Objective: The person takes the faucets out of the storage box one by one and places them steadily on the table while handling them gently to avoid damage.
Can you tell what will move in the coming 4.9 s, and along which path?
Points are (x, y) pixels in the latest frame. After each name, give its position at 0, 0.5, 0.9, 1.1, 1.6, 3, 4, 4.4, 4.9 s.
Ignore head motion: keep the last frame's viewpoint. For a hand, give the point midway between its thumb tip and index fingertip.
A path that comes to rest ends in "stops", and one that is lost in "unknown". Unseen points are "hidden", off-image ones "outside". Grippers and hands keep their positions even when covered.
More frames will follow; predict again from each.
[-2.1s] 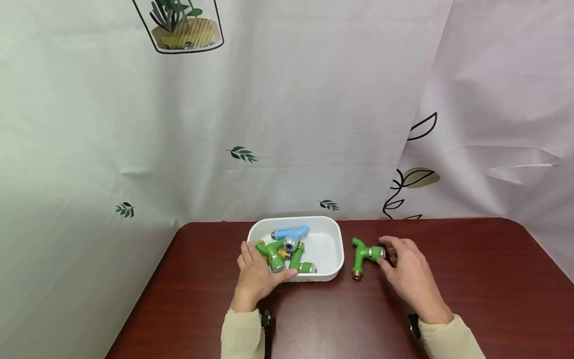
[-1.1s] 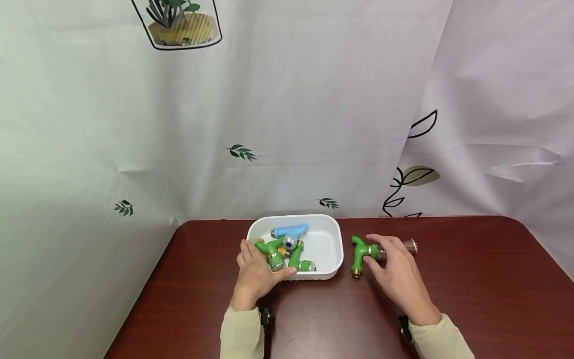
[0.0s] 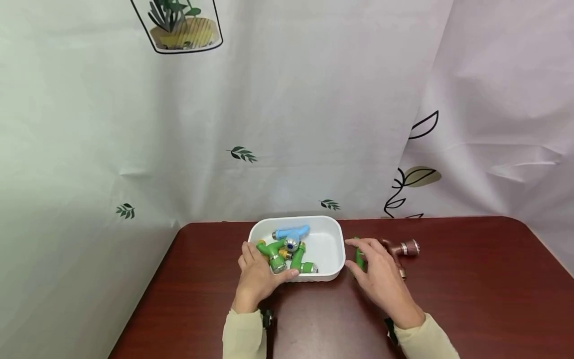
right hand: (344, 255) (329, 252) (320, 253) (315, 254) (305, 258) (299, 270) (298, 270) (299, 268) (302, 265)

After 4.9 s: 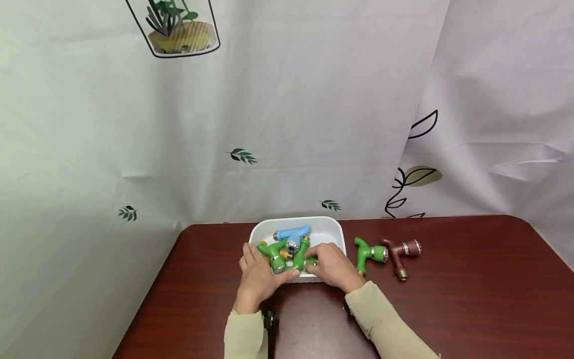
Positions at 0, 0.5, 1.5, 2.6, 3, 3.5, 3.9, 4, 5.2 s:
green faucet: (301, 258) (301, 256) (306, 252) (315, 250) (319, 249) (328, 248) (337, 250) (341, 251) (376, 259)
right hand: (303, 266) (303, 263) (309, 259) (320, 257) (324, 256) (333, 256) (344, 258) (348, 259) (385, 266)

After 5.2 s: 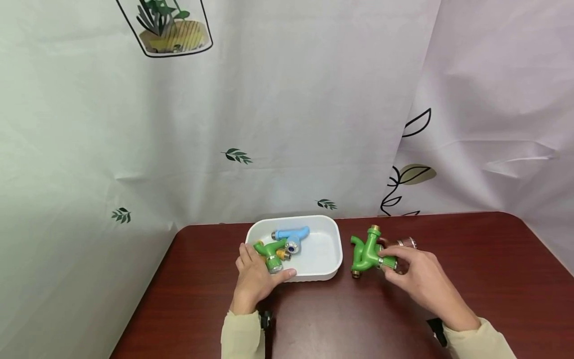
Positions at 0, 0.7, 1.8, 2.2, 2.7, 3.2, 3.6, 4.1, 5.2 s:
green faucet: (371, 257) (393, 265) (421, 274) (424, 276) (426, 274) stops
right hand: (381, 265) (404, 272) (435, 283) (438, 284) (439, 280) (441, 278) (441, 276) (440, 274) (409, 258)

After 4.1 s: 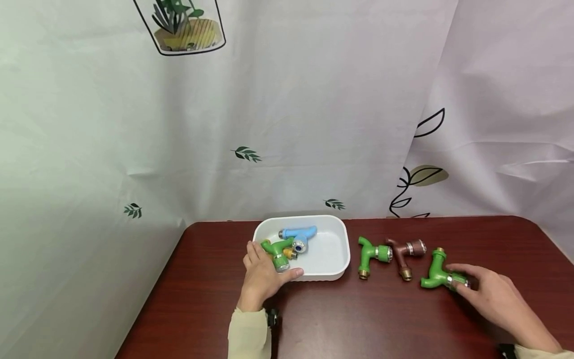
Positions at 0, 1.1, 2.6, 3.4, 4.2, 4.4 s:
right hand: (450, 277) (418, 260) (347, 253) (319, 251) (303, 251) (301, 252)

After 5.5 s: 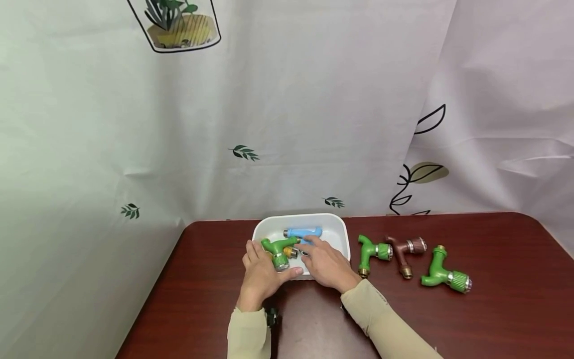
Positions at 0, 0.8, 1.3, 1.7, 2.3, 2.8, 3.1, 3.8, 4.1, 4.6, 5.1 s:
blue faucet: (305, 234) (309, 238) (311, 237) (310, 239) (309, 236) (307, 237) (307, 236) (308, 236) (308, 236) (312, 236) (323, 240)
right hand: (295, 255) (299, 257) (304, 255) (306, 255) (306, 252) (303, 250) (305, 248) (309, 244) (311, 244) (319, 246) (332, 250)

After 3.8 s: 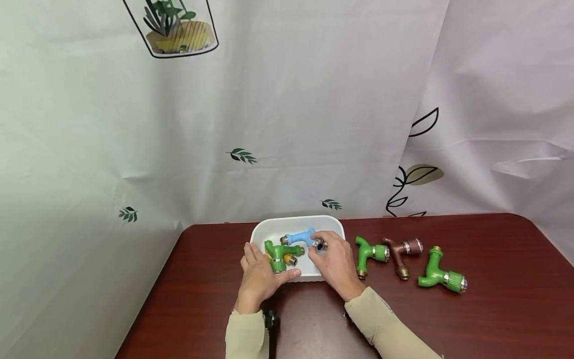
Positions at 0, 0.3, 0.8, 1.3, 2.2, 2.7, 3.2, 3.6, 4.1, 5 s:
blue faucet: (306, 237) (306, 238) (310, 238) (320, 242) (339, 251) (353, 258) (367, 264) (373, 270) (376, 277) (378, 285)
right hand: (307, 246) (308, 246) (316, 248) (329, 252) (354, 263) (367, 271) (381, 280) (387, 287) (389, 292) (390, 299)

